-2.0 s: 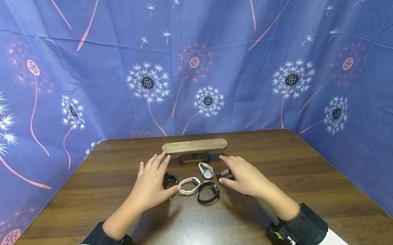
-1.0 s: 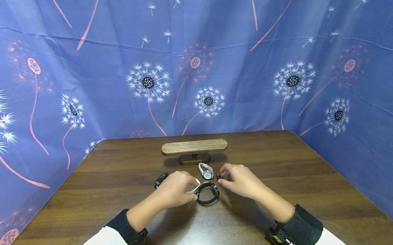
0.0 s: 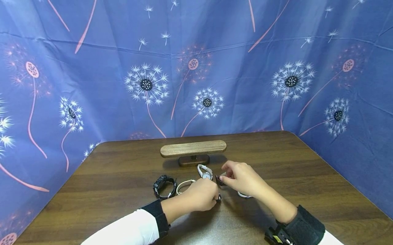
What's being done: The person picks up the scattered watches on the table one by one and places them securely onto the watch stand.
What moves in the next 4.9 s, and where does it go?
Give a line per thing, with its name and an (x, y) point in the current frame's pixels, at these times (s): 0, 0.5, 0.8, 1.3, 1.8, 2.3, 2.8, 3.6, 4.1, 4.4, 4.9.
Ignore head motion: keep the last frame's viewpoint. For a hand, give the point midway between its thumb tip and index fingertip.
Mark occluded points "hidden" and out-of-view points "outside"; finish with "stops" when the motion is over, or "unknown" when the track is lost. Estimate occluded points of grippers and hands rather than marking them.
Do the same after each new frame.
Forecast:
black round-dial analog watch: (219, 197) (218, 184) (217, 174) (213, 152) (209, 145) (207, 148) (208, 150) (207, 158) (205, 160) (205, 160) (191, 154)
left hand: (218, 205) (219, 189) (219, 176) (214, 159) (209, 154) (206, 155) (208, 157) (209, 159) (208, 161) (207, 161) (195, 155)
right hand: (225, 176) (229, 165) (228, 157) (225, 146) (214, 146) (211, 150) (210, 150) (209, 158) (207, 161) (208, 160) (216, 152)

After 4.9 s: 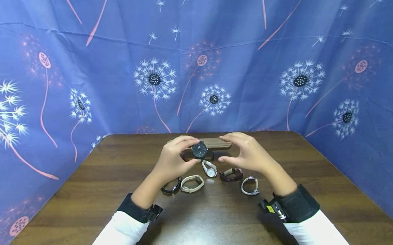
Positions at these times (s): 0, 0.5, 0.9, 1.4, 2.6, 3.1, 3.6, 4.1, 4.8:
black round-dial analog watch: (200, 150) (179, 146) (164, 142) (155, 141) (172, 147) (175, 146) (182, 146) (190, 145) (192, 145)
left hand: (203, 152) (182, 147) (167, 144) (158, 141) (176, 149) (179, 148) (187, 147) (194, 147) (196, 147)
right hand: (223, 150) (232, 144) (231, 144) (229, 145) (229, 145) (229, 145) (229, 146) (228, 149) (230, 150)

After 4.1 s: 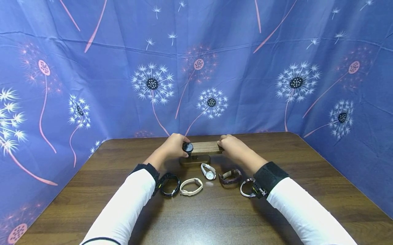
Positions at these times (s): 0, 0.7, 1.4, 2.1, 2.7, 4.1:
left hand: (192, 150) (194, 149) (194, 149) (189, 148) (188, 153) (191, 172)
right hand: (226, 151) (228, 151) (227, 151) (226, 148) (223, 158) (209, 185)

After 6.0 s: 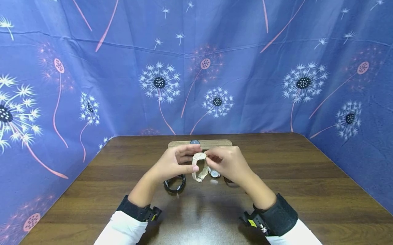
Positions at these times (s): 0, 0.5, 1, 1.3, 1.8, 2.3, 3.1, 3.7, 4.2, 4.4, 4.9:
cream watch with cream strap: (200, 165) (196, 165) (196, 161) (195, 156) (199, 156) (201, 154) (232, 136) (237, 138) (230, 143) stops
left hand: (203, 159) (202, 166) (201, 164) (200, 157) (201, 154) (203, 154) (182, 146) (177, 143) (175, 151) stops
right hand: (210, 158) (207, 160) (207, 155) (206, 154) (201, 157) (204, 155) (238, 137) (242, 140) (234, 143) (233, 145) (231, 145)

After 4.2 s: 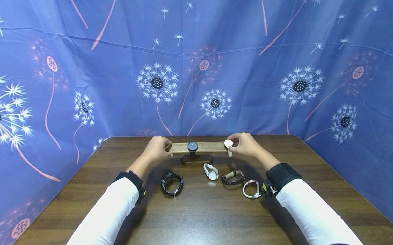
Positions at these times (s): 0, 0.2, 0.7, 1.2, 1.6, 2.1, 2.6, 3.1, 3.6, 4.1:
cream watch with cream strap: (228, 145) (227, 146) (226, 146) (225, 146) (221, 146) (219, 146) (215, 146) (212, 147) (208, 147) (204, 147)
right hand: (233, 145) (231, 147) (230, 147) (228, 147) (224, 146) (222, 146) (219, 147) (215, 147) (212, 148) (207, 148)

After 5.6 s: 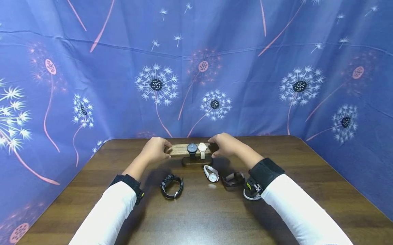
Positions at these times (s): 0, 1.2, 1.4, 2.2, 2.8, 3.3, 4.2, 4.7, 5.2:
chunky black sports watch: (172, 187) (172, 187) (172, 187) (172, 187) (172, 187) (169, 186) (171, 173) (174, 155) (176, 152)
left hand: (174, 155) (182, 164) (180, 164) (164, 162) (158, 159) (159, 159) (162, 158) (172, 150) (180, 147)
right hand: (214, 150) (223, 172) (217, 175) (187, 182) (175, 192) (180, 196) (180, 182) (184, 166) (188, 162)

